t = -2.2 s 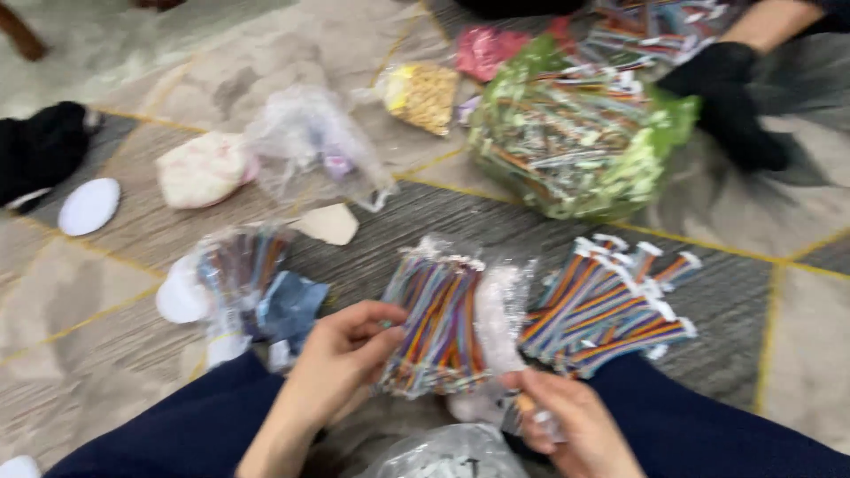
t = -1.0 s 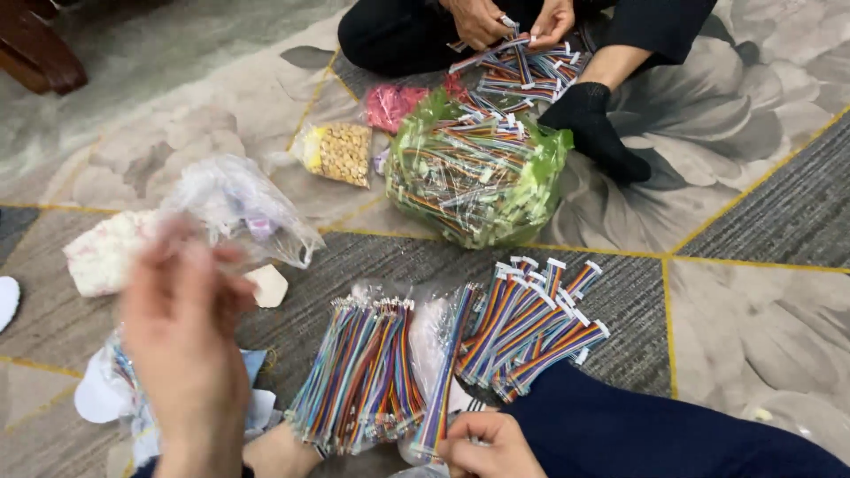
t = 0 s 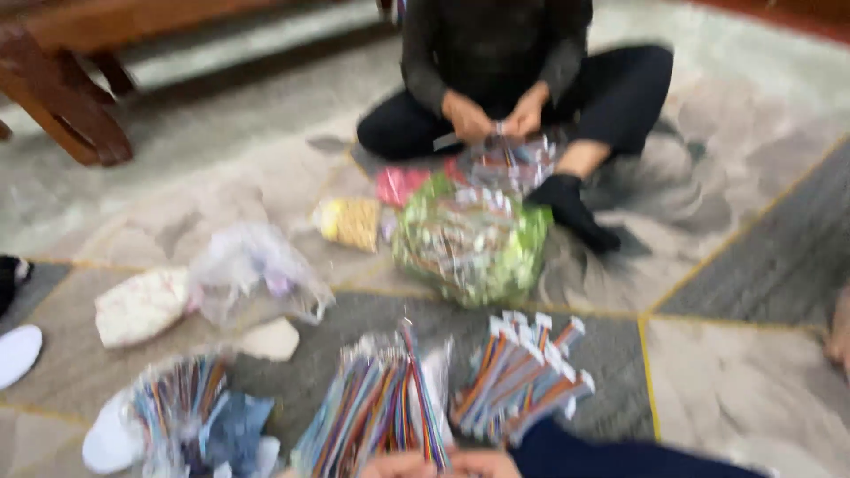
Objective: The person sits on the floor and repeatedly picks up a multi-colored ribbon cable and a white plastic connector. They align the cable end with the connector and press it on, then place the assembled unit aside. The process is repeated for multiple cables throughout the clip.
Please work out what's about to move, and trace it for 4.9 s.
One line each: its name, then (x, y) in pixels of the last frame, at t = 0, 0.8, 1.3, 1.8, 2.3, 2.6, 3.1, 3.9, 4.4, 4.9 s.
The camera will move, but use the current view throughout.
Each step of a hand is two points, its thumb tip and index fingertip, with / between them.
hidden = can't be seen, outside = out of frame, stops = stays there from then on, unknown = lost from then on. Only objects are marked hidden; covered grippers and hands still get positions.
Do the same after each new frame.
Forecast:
rainbow ribbon cable: (421, 396) (392, 404) (362, 426) outside outside outside (367, 462) outside outside outside
handful of white plastic connectors: hidden hidden outside outside outside (467, 469) (464, 456) (467, 477) (476, 477) (482, 477)
left hand: (425, 457)/(419, 474) (392, 397)/(406, 393) (337, 370)/(357, 364) outside (422, 473)/outside (435, 470)/outside (383, 420)/(398, 421) outside outside outside
right hand: outside/(441, 477) outside outside (436, 449)/(425, 463) (441, 443)/(421, 455) (436, 446)/(428, 452) (466, 431)/(434, 413) (439, 473)/(423, 465) outside (448, 473)/(428, 469)

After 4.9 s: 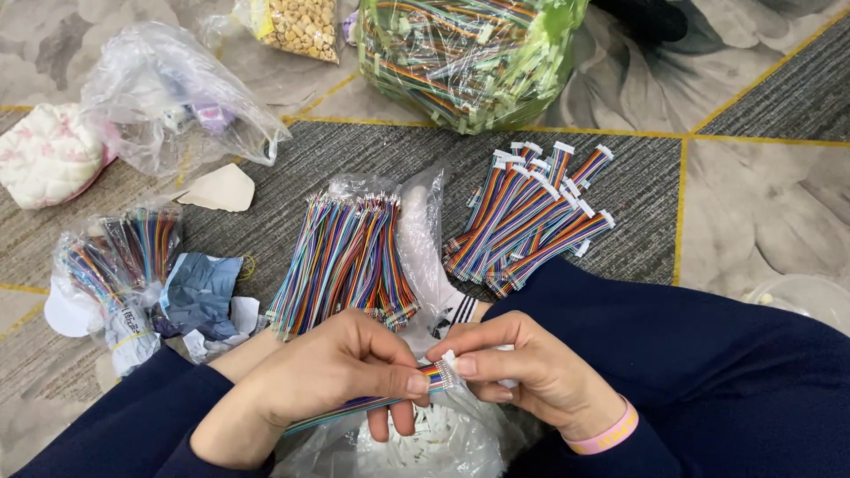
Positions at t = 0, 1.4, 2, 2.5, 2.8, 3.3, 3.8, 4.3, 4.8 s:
rainbow ribbon cable: (365, 402) (360, 382) (354, 378) (356, 380) (354, 386) (353, 382) (340, 376) (344, 368) (333, 377)
white plastic connector: (449, 360) (437, 352) (432, 345) (434, 345) (435, 349) (437, 346) (432, 347) (438, 342) (431, 345)
handful of white plastic connectors: (502, 368) (488, 346) (481, 346) (484, 346) (485, 348) (484, 344) (479, 345) (483, 344) (476, 346)
left hand: (419, 390)/(422, 406) (416, 372)/(411, 393) (407, 364)/(403, 392) (410, 356)/(417, 372) (400, 359)/(405, 380) (400, 360)/(395, 385) (405, 360)/(391, 387) (414, 356)/(406, 382) (410, 361)/(399, 388)
right hand: (459, 365)/(435, 359) (446, 357)/(435, 348) (439, 349)/(431, 345) (439, 353)/(430, 348) (443, 356)/(431, 346) (444, 355)/(433, 345) (439, 355)/(429, 349) stops

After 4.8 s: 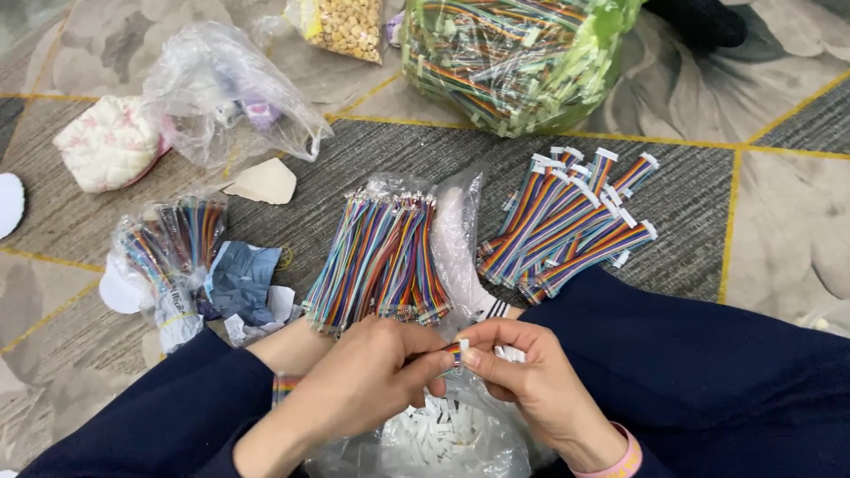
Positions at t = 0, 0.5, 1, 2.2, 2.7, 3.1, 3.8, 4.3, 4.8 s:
rainbow ribbon cable: (368, 374) (365, 364) (367, 365) (371, 374) (378, 374) (403, 363) (371, 374) stops
white plastic connector: (464, 351) (460, 350) (461, 350) (461, 350) (462, 348) (480, 338) (472, 342) (461, 344) (460, 344)
left hand: (445, 365)/(432, 391) (438, 361)/(418, 381) (441, 360)/(426, 380) (437, 369)/(427, 382) (442, 364)/(434, 381) (397, 322)/(408, 326) (403, 392)/(403, 371) (421, 383)/(414, 366) (412, 370)/(408, 365)
right hand: (469, 359)/(460, 349) (463, 360)/(455, 349) (468, 353)/(456, 346) (465, 356)/(451, 353) (468, 354)/(456, 350) (486, 344)/(471, 337) (479, 346)/(463, 338) (469, 343)/(453, 336) (469, 347)/(454, 338)

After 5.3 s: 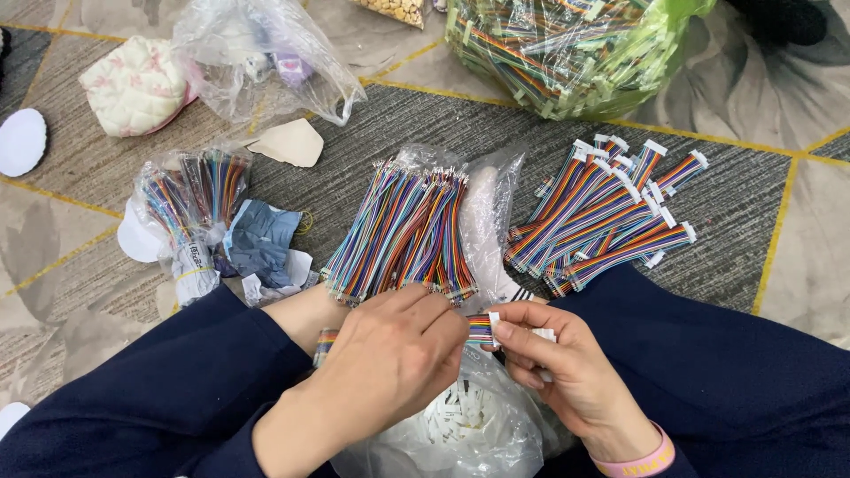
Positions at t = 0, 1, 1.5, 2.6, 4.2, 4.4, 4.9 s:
rainbow ribbon cable: (405, 339) (406, 336) (524, 290) hidden hidden hidden hidden
rainbow ribbon cable: hidden hidden hidden hidden (457, 271) (476, 260) (470, 260)
white plastic connector: (494, 327) (492, 328) (606, 266) hidden hidden hidden hidden
handful of white plastic connectors: (543, 348) (539, 338) (644, 322) (614, 315) hidden hidden hidden
left hand: (456, 344)/(450, 339) (472, 343)/(467, 341) (499, 313)/(500, 306) (411, 324)/(403, 300) (462, 298)/(454, 307) (471, 314)/(477, 311) (481, 326)/(492, 329)
right hand: (502, 331)/(487, 323) (498, 337)/(486, 325) (640, 268)/(617, 266) (618, 271)/(600, 252) unknown

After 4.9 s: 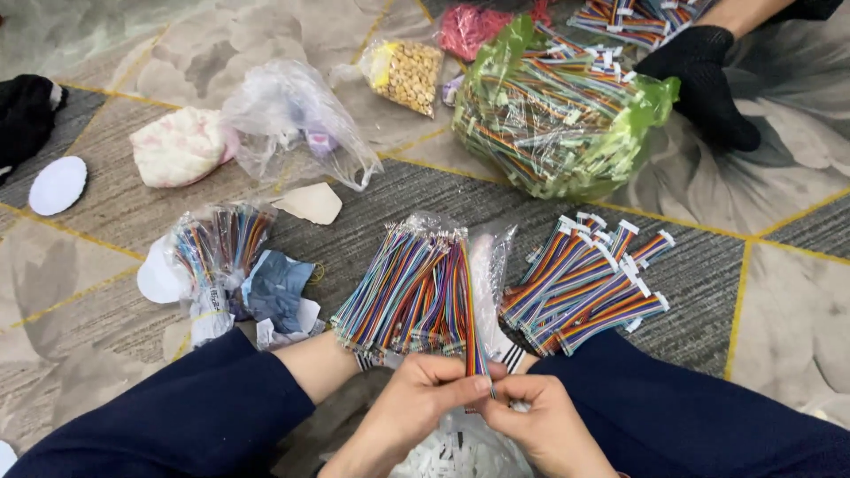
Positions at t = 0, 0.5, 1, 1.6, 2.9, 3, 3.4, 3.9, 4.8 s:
rainbow ribbon cable: (471, 325) (456, 329) (450, 395) (479, 451) (469, 429) (471, 430) (413, 366) (476, 425) (442, 427)
handful of white plastic connectors: hidden (523, 412) hidden hidden (560, 427) (557, 428) (573, 388) (549, 405) (563, 420)
left hand: (482, 387)/(493, 390) (471, 364)/(480, 375) (456, 343)/(460, 362) (509, 413)/(519, 429) (505, 401)/(515, 408) (509, 406)/(519, 406) (416, 329)/(435, 322) (505, 396)/(514, 408) (507, 418)/(511, 433)
right hand: (487, 412)/(495, 426) (486, 422)/(477, 423) (496, 420)/(482, 425) (510, 382)/(493, 388) (538, 364)/(523, 399) (534, 365)/(510, 389) (576, 365)/(556, 333) (539, 390)/(523, 361) (529, 405)/(512, 394)

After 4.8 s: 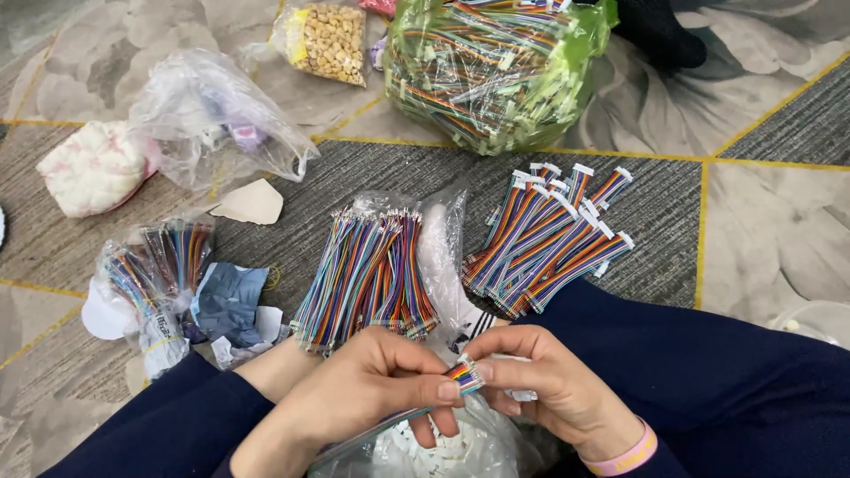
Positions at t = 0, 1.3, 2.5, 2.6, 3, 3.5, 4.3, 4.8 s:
rainbow ribbon cable: (392, 414) (381, 415) (379, 413) (379, 414) (378, 408) (371, 397) (368, 398) (364, 397)
white plastic connector: (466, 361) (469, 370) (464, 377) (462, 378) (458, 372) (453, 364) stops
handful of white plastic connectors: (518, 381) (517, 378) (513, 368) (510, 369) (507, 367) (498, 366) stops
left hand: (452, 395)/(460, 408) (439, 399)/(438, 421) (437, 403)/(431, 421) (436, 401)/(429, 418) (434, 395)/(424, 415) (436, 387)/(423, 414) (432, 385)/(417, 407) (426, 382)/(417, 413)
right hand: (482, 373)/(466, 364) (482, 380)/(464, 372) (476, 389)/(461, 379) (475, 387)/(462, 377) (467, 384)/(459, 376) (458, 374)/(454, 372) (460, 381)/(453, 375) (455, 375)/(452, 371)

